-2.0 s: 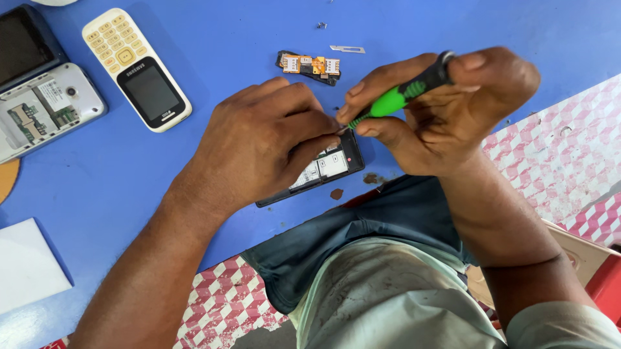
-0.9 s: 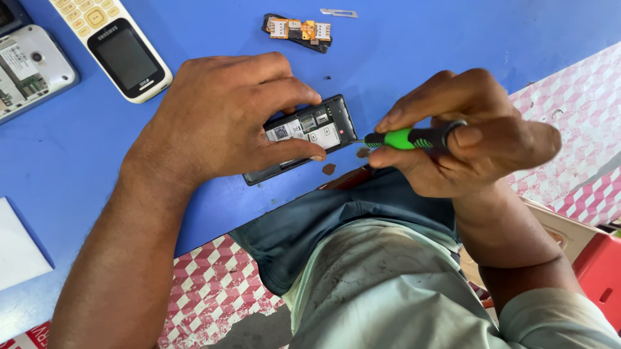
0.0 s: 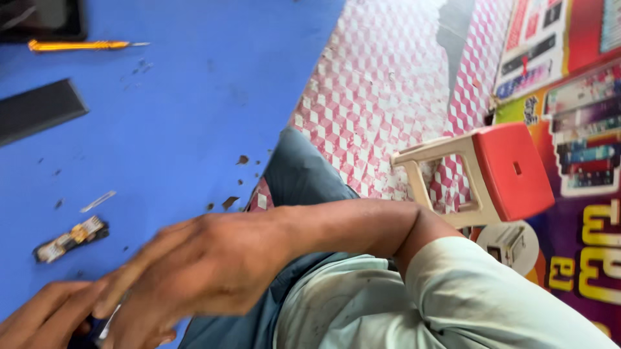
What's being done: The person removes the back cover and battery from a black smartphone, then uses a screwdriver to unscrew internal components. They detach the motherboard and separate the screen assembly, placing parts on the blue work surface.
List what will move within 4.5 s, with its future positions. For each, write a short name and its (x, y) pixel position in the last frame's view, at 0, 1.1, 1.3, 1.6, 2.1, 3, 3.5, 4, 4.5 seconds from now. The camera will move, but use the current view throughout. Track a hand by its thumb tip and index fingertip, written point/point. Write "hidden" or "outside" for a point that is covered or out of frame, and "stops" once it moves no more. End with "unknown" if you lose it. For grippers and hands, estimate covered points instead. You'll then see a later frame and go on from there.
black keypad phone without back cover: (97, 328) (109, 293) (163, 263) (167, 272) (154, 279) (169, 272) (151, 293) (151, 284) (144, 279)
green and black screwdriver: hidden hidden (186, 255) (184, 280) (197, 264) (227, 203) (189, 183) (185, 288) outside
left hand: (121, 310)/(124, 264) (170, 291)/(142, 228) (186, 281)/(161, 221) (197, 286)/(167, 232) (197, 299)/(155, 240) (197, 278)/(178, 255) (103, 233)/(103, 224) (135, 287)/(113, 277) (136, 279)/(113, 273)
right hand: (178, 315)/(158, 318) (162, 283)/(132, 282) (206, 278)/(203, 269) (192, 285)/(183, 279) (216, 266)/(204, 256) (225, 214)/(215, 188) (188, 190)/(204, 153) (190, 267)/(171, 256) outside

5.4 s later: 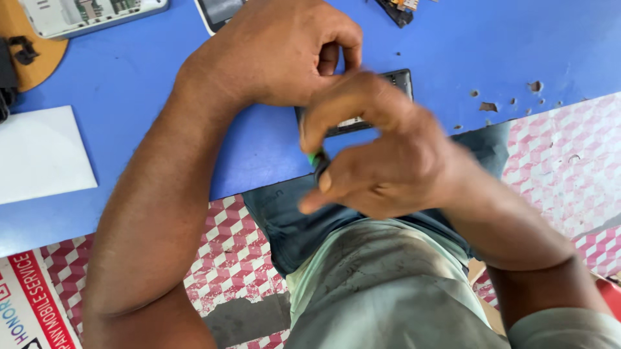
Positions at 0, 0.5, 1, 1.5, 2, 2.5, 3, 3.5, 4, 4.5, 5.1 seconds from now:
black keypad phone without back cover: (355, 111) (307, 98) (351, 91) (328, 112) (370, 96) (365, 101) (366, 94) (343, 87) (362, 98) (343, 108) (361, 94)
green and black screwdriver: (318, 162) (309, 129) (326, 126) (317, 133) (347, 94) (381, 84) (337, 127) (343, 127) (387, 77) (354, 109) (348, 112)
left hand: (348, 94)/(347, 70) (345, 85)/(346, 51) (326, 79)/(329, 36) (322, 96)/(344, 53) (326, 86)/(345, 53) (322, 92)/(339, 61) (326, 94)/(341, 59) (328, 90)/(340, 59) (331, 86)/(341, 61) (332, 95)/(340, 62) (330, 87)/(344, 60)
right hand: (315, 167)/(341, 169) (291, 158)/(317, 144) (336, 133)/(364, 102) (320, 149)/(334, 129) (345, 106)/(393, 43) (386, 85)/(450, 10) (326, 148)/(358, 113) (335, 123)/(366, 92) (371, 84)/outside (341, 107)/(380, 72) (348, 124)/(392, 85)

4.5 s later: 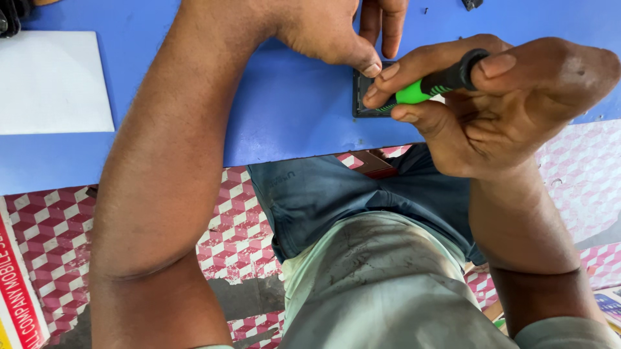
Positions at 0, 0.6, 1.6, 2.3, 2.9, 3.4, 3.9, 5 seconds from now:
black keypad phone without back cover: (378, 99) (400, 88) (382, 100) (407, 100) (407, 100) (424, 128) (426, 100) outside
green and black screwdriver: (419, 90) (414, 92) (440, 84) outside (448, 48) (571, 98) (573, 32) (611, 21)
thin metal scalpel blade: hidden hidden hidden hidden hidden (486, 14) (486, 14) (467, 137)
right hand: (397, 90)/(470, 51) (404, 107)/(483, 65) (367, 90)/(359, 1) outside (434, 56)/(472, 22) (548, 97)/(560, 81) (570, 41)/(587, 31) (454, 159)/(476, 136)

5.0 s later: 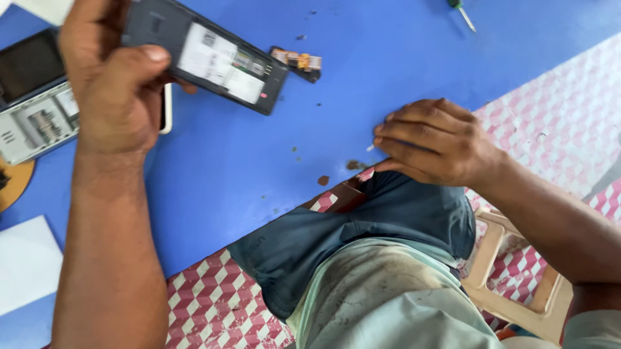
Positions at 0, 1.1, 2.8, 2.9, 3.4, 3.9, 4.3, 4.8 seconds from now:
black keypad phone without back cover: (206, 54) (198, 33) (236, 57) (229, 88) (192, 62) (164, 16) (181, 27) (166, 25)
thin metal scalpel blade: (372, 146) hidden hidden hidden hidden hidden hidden outside
orange SIM flex board on black piece: (297, 63) (293, 44) hidden outside (261, 28) hidden hidden hidden
left hand: (156, 49)/outside (96, 3)/outside outside/(251, 20) (193, 3)/(246, 28) (108, 4)/(224, 14) outside (89, 9)/outside (77, 23)/(202, 19)
right hand: (377, 166)/(381, 141) (314, 53)/(314, 46) unknown

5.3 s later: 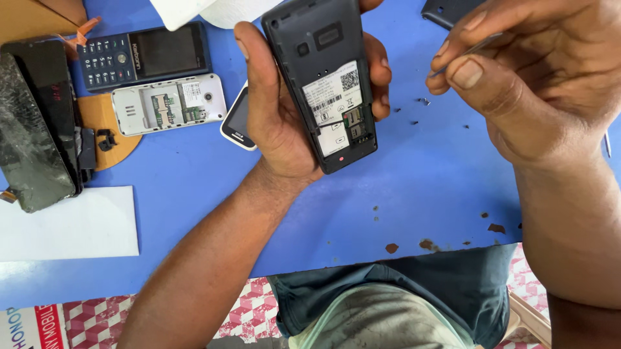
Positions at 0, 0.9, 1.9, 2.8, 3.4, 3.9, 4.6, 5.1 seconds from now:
black keypad phone without back cover: (326, 85) (326, 68) (318, 44) (387, 102) (331, 72) (317, 56) (326, 60) (322, 99)
thin metal scalpel blade: (468, 53) (407, 102) (449, 70) (445, 106) (460, 68) (413, 118) (425, 103) (413, 166)
left hand: (228, 43)/(359, 34) (290, 21)/(312, 14) (345, 32)/outside (435, 117)/(398, 70) (283, 32)/outside (300, 28)/outside (283, 29)/(271, 10) (269, 37)/(305, 11)
right hand: (462, 61)/(483, 30) (427, 92)/(452, 63) (434, 68)/(470, 57) (451, 113)/(487, 87) (463, 64)/(517, 36) (416, 111)/(458, 101) (438, 100)/(486, 90) (415, 174)/(432, 155)

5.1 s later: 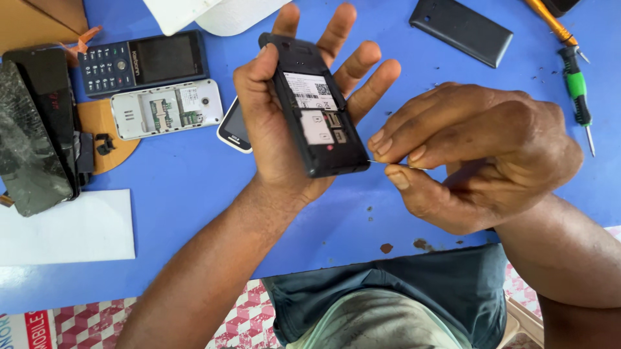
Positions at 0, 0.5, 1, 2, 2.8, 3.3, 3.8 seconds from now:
black keypad phone without back cover: (312, 105) (323, 115) (331, 105) (383, 113) (370, 114) (356, 109) (360, 122)
thin metal scalpel blade: (396, 164) (389, 156) (410, 98) (438, 70) (431, 58) (406, 62) (417, 72)
left hand: (263, 48)/(295, 25) (277, 70)/(332, 2) (281, 83)/outside (350, 107)/(379, 32) (347, 121)/(368, 44) (402, 117)/(366, 43) (409, 125)/(372, 40)
right hand: (399, 173)/(412, 153) (387, 160)/(411, 139) (410, 105)/(448, 83) (451, 66)/(501, 56) (442, 60)/(461, 55) (413, 57)/(439, 63) (425, 63)/(443, 65)

